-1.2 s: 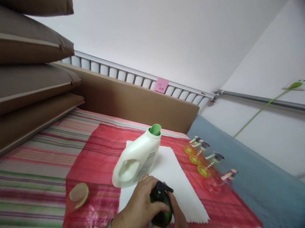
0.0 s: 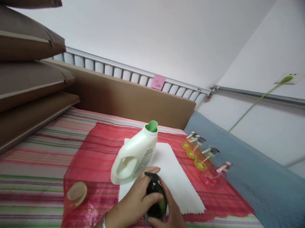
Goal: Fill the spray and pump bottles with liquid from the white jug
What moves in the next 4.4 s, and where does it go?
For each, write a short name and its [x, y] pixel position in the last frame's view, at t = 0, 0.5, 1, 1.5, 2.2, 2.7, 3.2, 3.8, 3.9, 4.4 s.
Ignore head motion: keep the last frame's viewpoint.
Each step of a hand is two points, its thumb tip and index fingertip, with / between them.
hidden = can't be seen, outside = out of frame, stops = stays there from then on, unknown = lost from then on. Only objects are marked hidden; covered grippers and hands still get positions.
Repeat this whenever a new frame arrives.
white jug with green spout: [138, 154] [138, 154] [138, 154] [138, 154] [145, 156] [149, 155] [151, 155] stops
dark green bottle: [157, 203] [157, 203] [153, 201] [159, 200] [197, 165] [196, 137] [192, 133] [192, 130] [191, 129] [189, 125]
black pump head: [154, 178] [156, 182] [145, 175] [105, 153] [123, 168] [128, 171] [130, 173] [132, 173] stops
left hand: [160, 196]/[160, 175] [160, 196]/[162, 180] [153, 181]/[150, 177] [116, 151]/[116, 145] [129, 160]/[129, 149] [134, 166]/[134, 148] [137, 167]/[136, 150] [137, 167]/[139, 150] stops
right hand: [152, 216]/[159, 179] [152, 216]/[158, 179] [149, 218]/[155, 179] [161, 212]/[165, 180] [193, 173]/[198, 151] [197, 145]/[192, 124] [196, 140]/[186, 124] [196, 135]/[183, 123] [196, 133]/[182, 122] [199, 130]/[179, 122]

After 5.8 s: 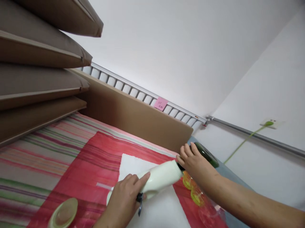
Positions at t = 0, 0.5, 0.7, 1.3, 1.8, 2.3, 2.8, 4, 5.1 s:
white jug with green spout: [155, 180] [155, 177] [155, 179] [151, 169] [162, 164] [175, 168] stops
dark green bottle: [204, 155] [206, 152] [205, 153] [197, 211] [178, 202] [175, 207] [177, 215] [181, 217] [184, 216]
black pump head: [140, 199] [139, 195] [139, 195] [124, 177] [136, 167] [165, 175] [218, 189] [183, 197] [176, 194]
left hand: [139, 193]/[149, 174] [136, 188]/[144, 173] [137, 188]/[144, 176] [135, 174]/[129, 171] [145, 166]/[137, 166] unknown
right hand: [186, 163]/[178, 155] [190, 162]/[181, 154] [195, 164]/[182, 155] [196, 212]/[199, 193] [178, 209]/[181, 187] [176, 223]/[177, 193] outside/[179, 198] outside/[181, 198] outside/[184, 198]

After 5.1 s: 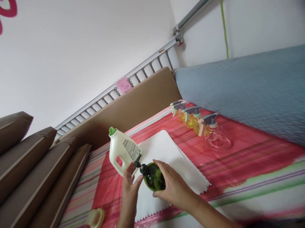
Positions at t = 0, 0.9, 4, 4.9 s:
dark green bottle: [154, 177] [154, 178] [101, 162] [101, 162]
black pump head: [140, 167] [139, 169] [94, 156] [94, 156]
clear pink bottle: [218, 138] [218, 138] [218, 138] [210, 140]
grey and pink spray head: [208, 120] [208, 120] [208, 120] [201, 122]
left hand: [141, 173]/[133, 164] [143, 173]/[137, 161] [137, 136]/[132, 126] [205, 130]/[202, 129]
right hand: [156, 193]/[153, 161] [155, 194]/[153, 162] [181, 183]/[175, 173] [218, 151]/[212, 149]

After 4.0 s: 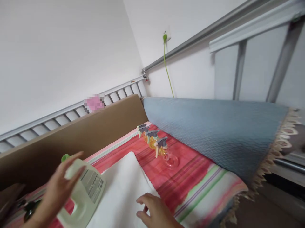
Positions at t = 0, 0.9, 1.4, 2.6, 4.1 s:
clear pink bottle: [170, 160] [167, 160] [144, 192] [128, 225] [124, 223]
grey and pink spray head: [161, 144] [158, 146] [131, 171] [110, 192] [43, 209]
left hand: [97, 165]/[94, 153] [160, 153]/[158, 151] [135, 181]/[134, 180] [116, 206]/[114, 191] [63, 213]/[59, 201]
right hand: [141, 216]/[136, 204] [168, 172]/[165, 170] [144, 211]/[143, 169] outside/[121, 196] outside/[121, 199]

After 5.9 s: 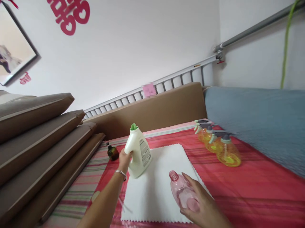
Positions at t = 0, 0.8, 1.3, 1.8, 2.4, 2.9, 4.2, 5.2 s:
white jug with green spout: [139, 151] [145, 171] [149, 167] [149, 165] [150, 165] [149, 166] [147, 167] [125, 168]
clear pink bottle: [184, 193] [209, 174] [198, 147] [197, 146] [194, 145] [194, 142] [184, 130] [173, 181]
left hand: [131, 148]/[131, 150] [137, 166]/[139, 164] [143, 157]/[147, 156] [143, 159]/[148, 155] [144, 158]/[148, 155] [145, 159]/[149, 156] [147, 161]/[150, 157] [127, 172]/[126, 163]
right hand: [188, 205]/[183, 175] [213, 188]/[205, 153] [207, 159]/[191, 136] [209, 157]/[190, 136] [196, 151]/[187, 137] [204, 146]/[185, 137] [182, 147]/[174, 143] [168, 184]/[176, 166]

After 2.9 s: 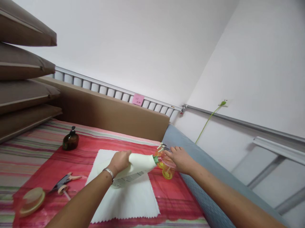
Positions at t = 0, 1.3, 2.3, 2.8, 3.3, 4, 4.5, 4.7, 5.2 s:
white jug with green spout: [135, 168] [133, 168] [119, 165] [132, 159] stops
clear pink bottle: [169, 158] [169, 149] [140, 183] [135, 192] [129, 202] [126, 208] [132, 204] [134, 202] [135, 202]
grey and pink spray head: [63, 183] [63, 183] hidden hidden hidden [106, 153] [125, 176] [128, 173] [132, 175]
left hand: [125, 160]/[129, 158] [126, 162]/[129, 160] [98, 168]/[98, 158] [79, 171]/[75, 172] unknown
right hand: [174, 163]/[165, 153] [163, 160]/[157, 155] [139, 185]/[144, 171] unknown

